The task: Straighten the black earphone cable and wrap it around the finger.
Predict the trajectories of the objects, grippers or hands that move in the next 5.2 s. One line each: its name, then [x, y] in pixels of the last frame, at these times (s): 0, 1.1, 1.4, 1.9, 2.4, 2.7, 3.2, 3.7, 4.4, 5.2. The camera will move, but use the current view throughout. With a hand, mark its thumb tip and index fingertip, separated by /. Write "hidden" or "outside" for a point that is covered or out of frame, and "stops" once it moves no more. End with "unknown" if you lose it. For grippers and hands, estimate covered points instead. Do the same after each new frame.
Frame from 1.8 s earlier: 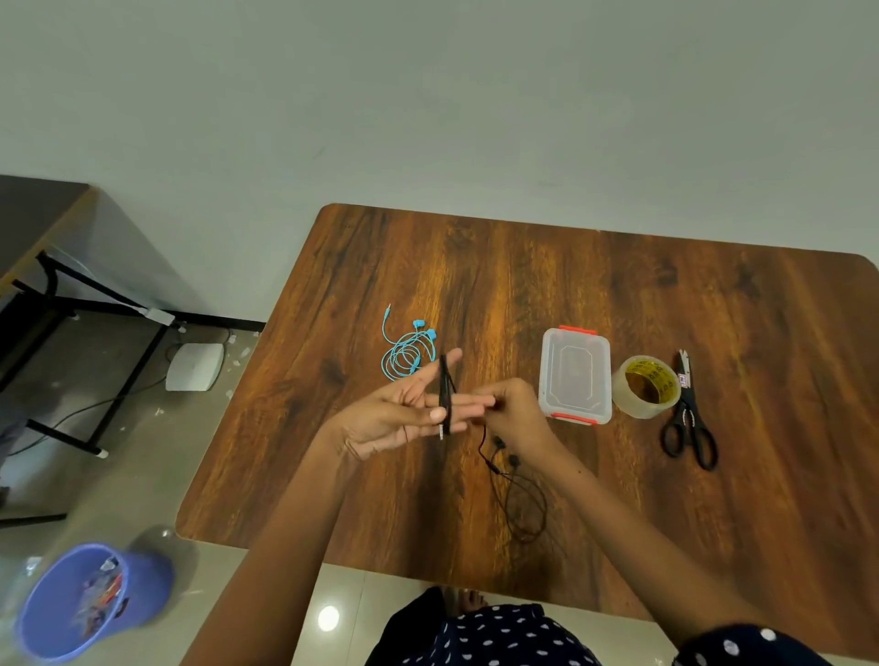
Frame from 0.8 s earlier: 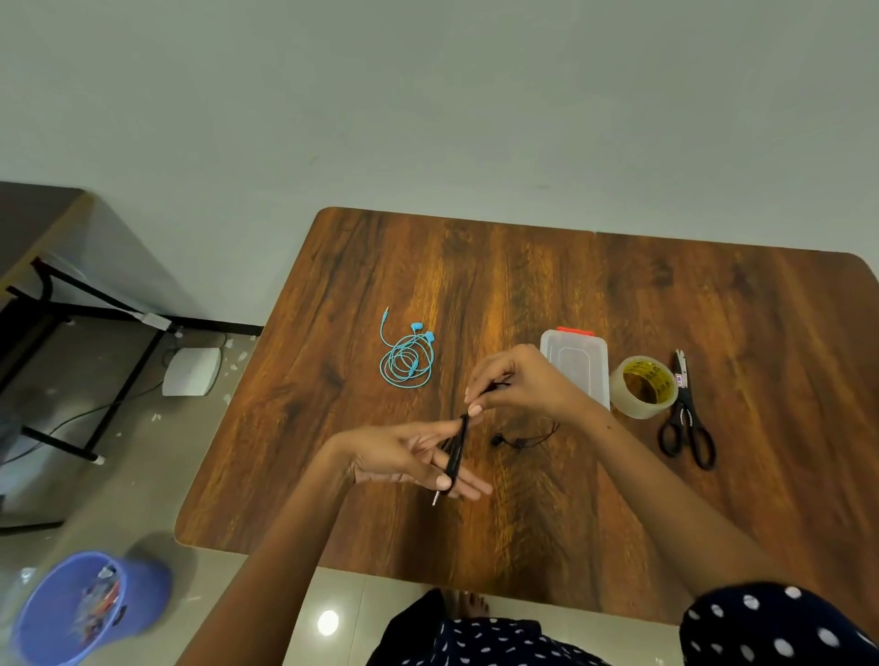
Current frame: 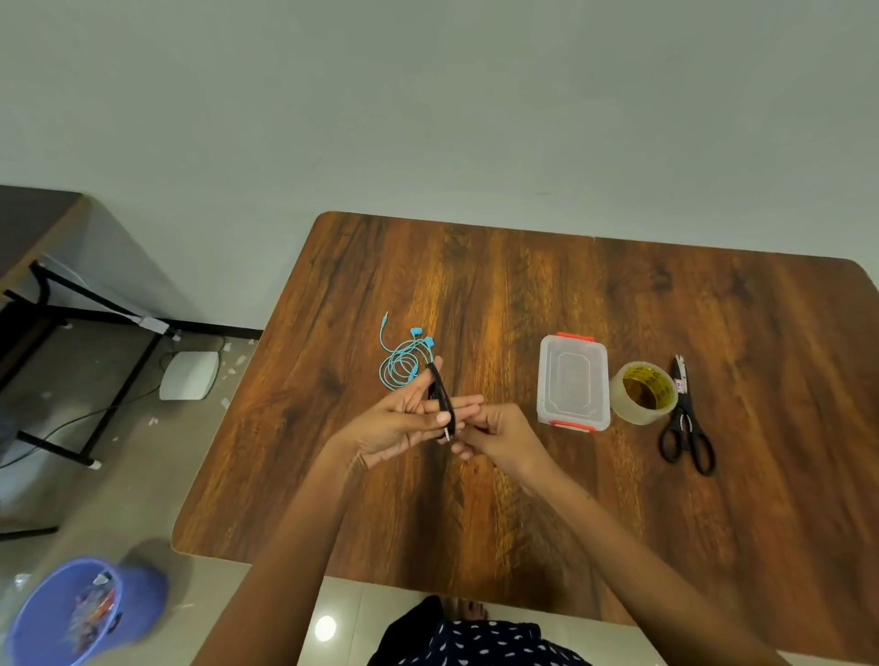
black earphones: [442, 400] [455, 447] [436, 413] [438, 406] [440, 406] [448, 405] [454, 408] [462, 406] [453, 403] [454, 417]
left hand: [451, 423]/[447, 356] [455, 481]/[489, 409] [438, 438]/[459, 371] [442, 427]/[458, 360] [433, 422]/[441, 403] [452, 419]/[464, 404] [463, 428]/[480, 415] [466, 406]/[480, 401] [457, 401]/[465, 397] [456, 415]/[463, 417]
right hand: [456, 427]/[443, 429] [462, 402]/[451, 397] [449, 415]/[435, 403] [444, 420]/[429, 416] [461, 403]/[461, 388] [461, 402]/[463, 394] [455, 414]/[454, 403] [471, 408]/[463, 392] [466, 409]/[456, 391] [461, 413]/[459, 405]

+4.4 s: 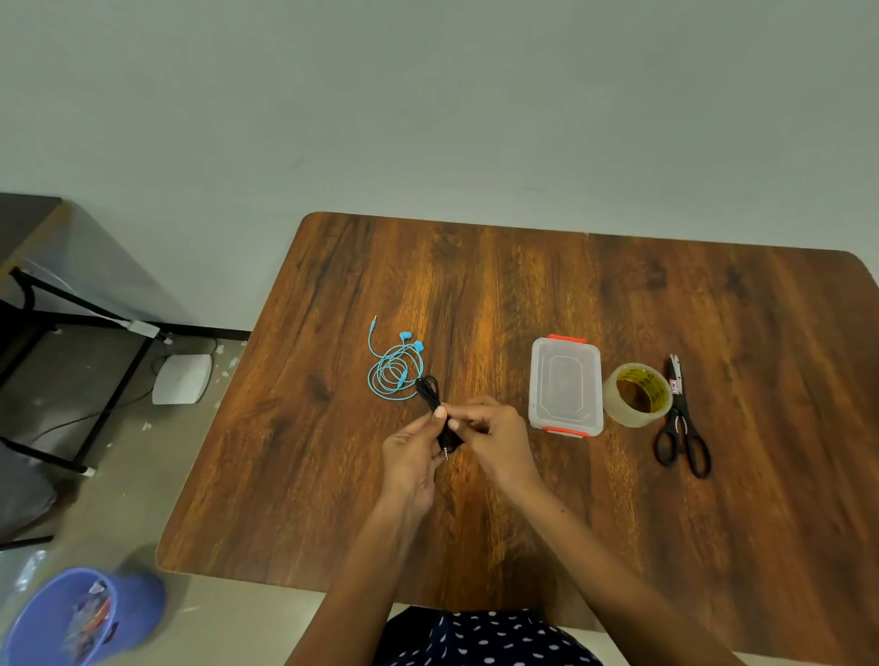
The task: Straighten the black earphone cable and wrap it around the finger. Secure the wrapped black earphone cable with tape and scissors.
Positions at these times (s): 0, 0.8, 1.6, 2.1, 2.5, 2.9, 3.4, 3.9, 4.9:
black earphones: [439, 415] [441, 429] [438, 418] [437, 416] [434, 418] [455, 410] [558, 401] [599, 400] [604, 408]
roll of clear tape: [636, 394] [636, 394] [636, 394] [636, 394] [636, 394] [636, 394] [636, 394] [640, 394] [684, 432]
left hand: [444, 413]/[452, 408] [444, 427]/[451, 428] [443, 418]/[458, 418] [442, 413]/[454, 418] [437, 415]/[448, 421] [457, 403]/[466, 409] [560, 398]/[568, 407] [603, 393]/[609, 399] [612, 408]/[616, 410]
right hand: [453, 420]/[443, 402] [448, 425]/[446, 417] [434, 428]/[436, 419] [440, 424]/[438, 416] [441, 427]/[439, 419] [500, 392]/[497, 390] [628, 399]/[627, 393] [642, 414]/[630, 401] [725, 421]/[717, 423]

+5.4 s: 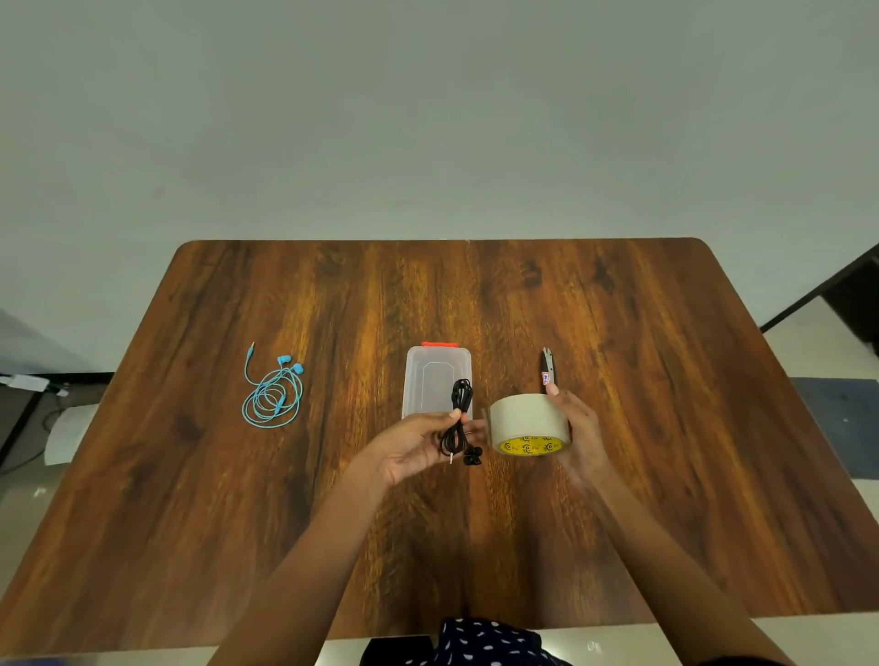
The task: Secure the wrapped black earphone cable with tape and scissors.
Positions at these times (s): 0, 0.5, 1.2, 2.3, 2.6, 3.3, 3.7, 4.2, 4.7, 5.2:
black earphones: [459, 419] [471, 424] [474, 416] [513, 409] [503, 413] [463, 429] [450, 433] [446, 437] stops
roll of clear tape: [529, 424] [522, 426] [520, 427] [525, 426] [520, 430] [512, 440] [506, 437] stops
black-handled scissors: [549, 380] [549, 380] [549, 380] [550, 401] [548, 400] [559, 418] [543, 474] [539, 507] [520, 491] [513, 496]
left hand: [463, 418]/[473, 419] [475, 420]/[485, 426] [477, 411]/[484, 415] [517, 399]/[516, 405] [506, 403]/[510, 413] [467, 425]/[479, 432] [454, 431]/[463, 432] stops
right hand: [540, 387]/[537, 401] [532, 393]/[538, 414] [525, 411]/[525, 421] [560, 422]/[567, 429] [545, 431]/[565, 421] [560, 434]/[558, 449] [582, 492]/[556, 530] [585, 528]/[557, 567] [555, 509]/[533, 548] [551, 516]/[523, 557]

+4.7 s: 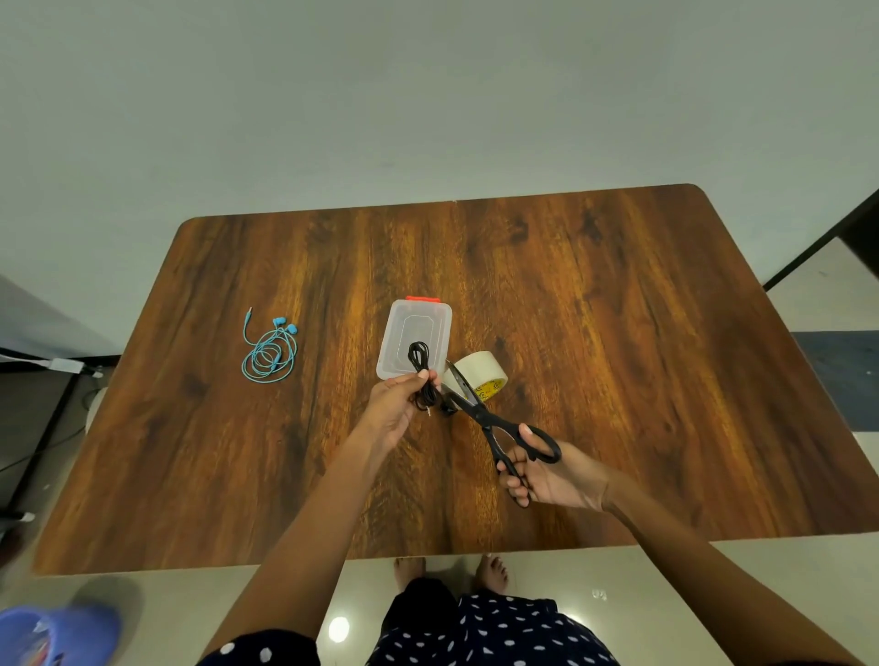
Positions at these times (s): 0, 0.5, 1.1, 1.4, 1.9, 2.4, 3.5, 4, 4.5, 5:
black earphones: [423, 378] [421, 378] [421, 381] [422, 382] [422, 384] [410, 387] [385, 373] [394, 371] [384, 369] [375, 370]
roll of clear tape: [477, 378] [474, 378] [473, 379] [473, 380] [469, 379] [464, 381] [434, 398] [469, 355] [506, 308] [488, 322]
black-handled scissors: [489, 422] [481, 425] [474, 420] [472, 421] [476, 426] [474, 411] [486, 388] [508, 353] [529, 319] [472, 333]
left hand: [427, 375]/[436, 375] [425, 375]/[434, 374] [426, 379]/[433, 376] [426, 379]/[435, 378] [424, 381]/[435, 380] [413, 385]/[425, 385] [387, 372]/[400, 368] [396, 372]/[407, 366] [386, 367]/[397, 361] [377, 369]/[389, 364]
right hand: [513, 429]/[499, 470] [508, 434]/[489, 477] [498, 426]/[478, 468] [495, 427]/[482, 468] [494, 440]/[489, 470] [504, 418]/[485, 464] [546, 372]/[497, 431] unknown

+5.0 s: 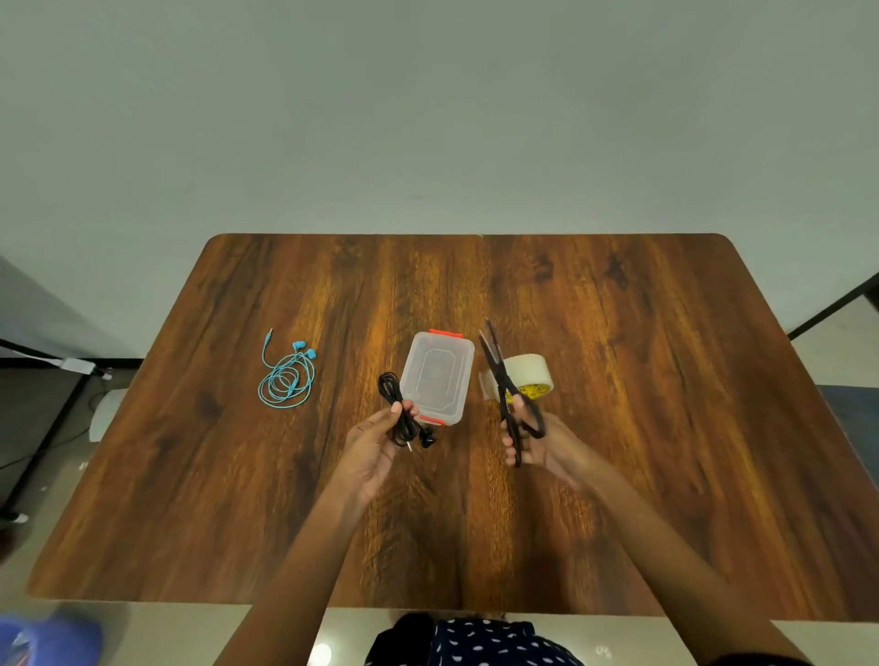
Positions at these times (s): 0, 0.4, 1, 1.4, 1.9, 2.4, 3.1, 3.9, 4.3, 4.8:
black earphones: [398, 409] [400, 405] [397, 403] [420, 399] [426, 402] [412, 381] [418, 370] [432, 375] stops
roll of clear tape: [525, 376] [493, 370] stops
black-handled scissors: [504, 383] [575, 385] [566, 392] [558, 389] stops
left hand: [399, 408]/[413, 404] [400, 403]/[412, 399] [398, 402]/[410, 397] [422, 397]/[436, 397] [430, 400]/[445, 402] [416, 377]/[433, 376] [421, 365]/[436, 370] [430, 375]/[446, 372] [431, 376]/[446, 371] [434, 379]/[451, 377]
right hand: [510, 395]/[500, 429] [569, 411]/[579, 424] [574, 426]/[574, 425] [479, 387]/[474, 392] [440, 392]/[435, 394] [446, 370]/[442, 366] [467, 352]/[474, 335] [435, 369]/[453, 359] stops

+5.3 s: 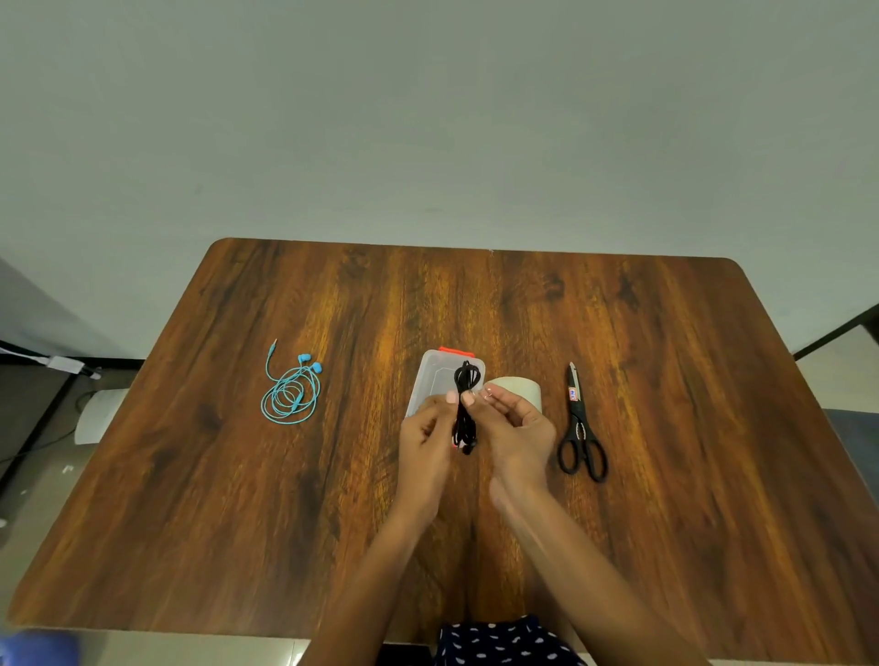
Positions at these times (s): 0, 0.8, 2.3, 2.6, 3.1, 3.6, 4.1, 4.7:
black earphones: [466, 406] [449, 412] [459, 423] [464, 426] [466, 431] [460, 438] [452, 440] [452, 442]
left hand: [454, 397]/[476, 396] [438, 401]/[458, 427] [444, 411]/[466, 432] [452, 410]/[469, 435] [454, 416]/[454, 431] [467, 417]/[470, 429] [448, 417]/[460, 433] [453, 424]/[456, 436]
right hand: [464, 398]/[482, 389] [460, 406]/[476, 401] [462, 424]/[474, 413] [468, 426]/[468, 416] [471, 428]/[482, 418] [463, 427]/[475, 423] [454, 430]/[456, 431] [453, 432]/[456, 430]

